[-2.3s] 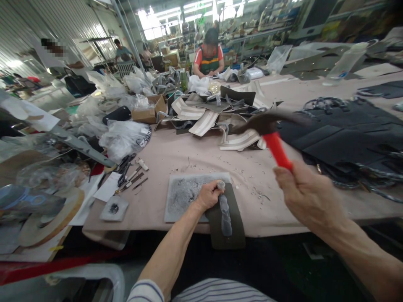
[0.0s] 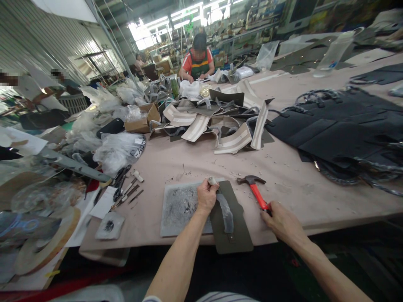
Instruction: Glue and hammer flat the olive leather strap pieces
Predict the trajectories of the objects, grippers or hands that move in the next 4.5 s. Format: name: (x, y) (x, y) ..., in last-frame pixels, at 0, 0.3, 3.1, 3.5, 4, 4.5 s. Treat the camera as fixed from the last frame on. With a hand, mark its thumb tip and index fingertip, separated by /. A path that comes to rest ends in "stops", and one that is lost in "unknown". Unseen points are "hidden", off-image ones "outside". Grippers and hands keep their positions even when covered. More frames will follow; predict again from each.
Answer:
red and black claw hammer: (267, 209) (262, 202) (275, 206) stops
small metal punch tool: (212, 182) (218, 187) (206, 182) (189, 186) (213, 180) (215, 175)
olive leather panel with wrapped handle: (234, 141) (234, 141) (230, 137) (223, 197) (228, 223) (223, 222)
left hand: (217, 184)/(217, 184) (219, 189)/(221, 187) (211, 181)/(210, 184) (196, 182)/(195, 184) (219, 182)/(217, 181) (223, 176)/(220, 176)
right hand: (262, 211)/(266, 213) (255, 196)/(256, 205) (229, 137)/(230, 137) (240, 200)/(234, 197) (238, 219)/(245, 231) (229, 208)/(235, 211)

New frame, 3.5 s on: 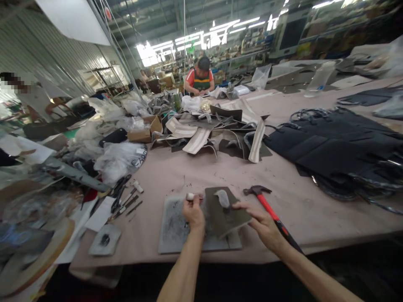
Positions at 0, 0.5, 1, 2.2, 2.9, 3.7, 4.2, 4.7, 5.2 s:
red and black claw hammer: (274, 216) (274, 216) (274, 216) (278, 219) (251, 213) (268, 217) (275, 223) stops
small metal punch tool: (191, 197) (214, 192) (217, 187) (214, 197) (217, 201) (219, 201) (206, 191) (211, 193) (219, 197)
olive leather panel with wrapped handle: (225, 211) (230, 238) (225, 237) (230, 235) (229, 237) (229, 237) (222, 233) (233, 237) (230, 231)
left hand: (197, 194)/(196, 195) (221, 194)/(218, 193) (225, 189)/(222, 188) (220, 200)/(219, 199) (220, 204)/(223, 205) (221, 206)/(223, 205) (213, 192)/(211, 193) (220, 195)/(217, 195) (226, 200)/(225, 201)
right hand: (243, 214)/(236, 210) (241, 234)/(248, 247) (231, 222)/(237, 225) (269, 219)/(276, 218) (249, 211)/(258, 218) (263, 217)/(264, 214) (225, 237)/(223, 233) (224, 213)/(227, 207) (225, 230)/(228, 218)

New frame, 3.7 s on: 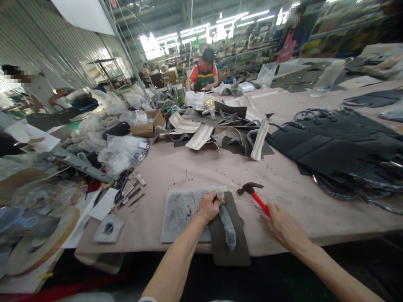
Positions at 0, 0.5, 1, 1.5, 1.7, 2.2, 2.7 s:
red and black claw hammer: (268, 212) (273, 218) (273, 218) (273, 218) (273, 218) (273, 218) (276, 222)
small metal punch tool: (220, 195) (207, 185) (213, 187) (221, 191) (222, 193) (224, 193) (226, 198)
left hand: (221, 200)/(224, 199) (215, 186)/(212, 188) (221, 190)/(219, 189) (227, 195)/(226, 195) (228, 196)/(227, 196) (229, 199)/(229, 197) (229, 202)/(231, 202)
right hand: (262, 212)/(263, 209) (225, 229)/(223, 225) (225, 206)/(227, 202) (225, 223)/(228, 211) (225, 222)/(228, 211) (238, 215)/(238, 206) (267, 215)/(268, 218)

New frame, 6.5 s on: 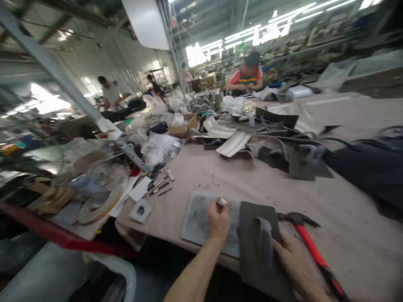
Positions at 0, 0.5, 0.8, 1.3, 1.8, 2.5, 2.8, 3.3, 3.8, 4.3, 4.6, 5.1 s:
red and black claw hammer: (313, 251) (313, 251) (313, 251) (313, 251) (330, 261) (306, 220) (302, 222) (317, 247) (323, 258) stops
small metal punch tool: (222, 202) (247, 199) (251, 199) (251, 201) (259, 204) (256, 206) (257, 205) (257, 207) (237, 179) (240, 197) (241, 188) (249, 202)
olive leather panel with wrapped handle: (262, 250) (269, 246) (265, 245) (267, 244) (267, 244) (264, 249) (263, 245) (264, 244) (253, 246) (267, 260) (262, 247) (265, 244)
left hand: (232, 202)/(229, 203) (256, 203)/(252, 199) (260, 204)/(255, 200) (258, 204)/(255, 201) (260, 210)/(263, 210) (257, 211)/(261, 211) (258, 212)/(262, 212) (259, 212)/(261, 211) (248, 185)/(243, 183) (245, 200)/(244, 197) (251, 193)/(247, 191) (255, 207)/(253, 207)
right hand: (270, 236)/(263, 232) (266, 238)/(260, 233) (265, 237)/(260, 237) (267, 236)/(260, 235) (321, 257)/(326, 258) (297, 215)/(308, 228) (302, 218)/(309, 231) (304, 241)/(305, 234) (273, 235)/(268, 234) (262, 235)/(266, 233) (259, 230)/(258, 225) (270, 228)/(268, 228)

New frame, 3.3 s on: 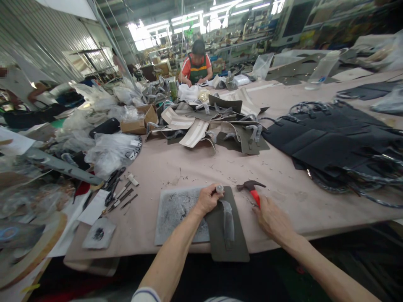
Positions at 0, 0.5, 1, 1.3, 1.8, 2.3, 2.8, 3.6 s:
red and black claw hammer: (263, 209) (267, 216) (267, 216) (267, 216) (267, 216) (267, 216) (268, 217) (262, 192)
small metal punch tool: (219, 190) (197, 171) (204, 187) (204, 178) (212, 189) (214, 189) (217, 193) (219, 195)
olive leather panel with wrapped handle: (227, 225) (217, 230) (230, 239) (225, 228) (227, 228) stops
left hand: (221, 195)/(223, 193) (207, 174)/(203, 173) (208, 189)/(207, 186) (212, 180)/(209, 179) (218, 192)/(216, 192) (220, 194)/(218, 192) (219, 198)/(221, 197) (219, 200)/(221, 199)
right hand: (255, 206)/(255, 201) (233, 213)/(230, 213) (225, 216)/(228, 212) (223, 212)/(222, 206) (230, 208)/(230, 206) (238, 208)/(240, 206) (264, 217)/(269, 217) (255, 194)/(266, 205)

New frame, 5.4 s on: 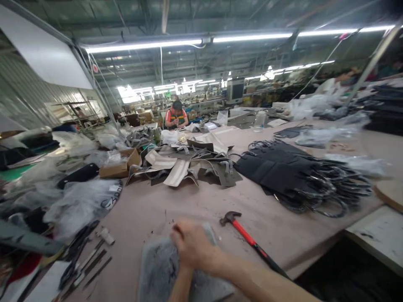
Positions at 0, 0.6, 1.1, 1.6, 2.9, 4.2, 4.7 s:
red and black claw hammer: (252, 242) (252, 242) (252, 242) (252, 242) (254, 246) (238, 229) (245, 233)
small metal punch tool: (190, 229) (192, 228) (186, 229) (196, 232) (202, 231) (206, 234) (207, 234)
olive leather panel with wrapped handle: hidden (191, 177) (205, 211) (217, 269) (219, 276) stops
left hand: (194, 229)/(198, 233) (198, 228)/(197, 231) (193, 228)/(190, 229) (203, 231)/(200, 231) (207, 237)/(207, 234) (208, 241)/(210, 239) (208, 242)/(210, 239)
right hand: (185, 222)/(186, 223) (192, 185)/(197, 182) (219, 215)/(218, 219) outside (251, 246)/(254, 244) (235, 234)/(242, 241) (242, 233)/(247, 240)

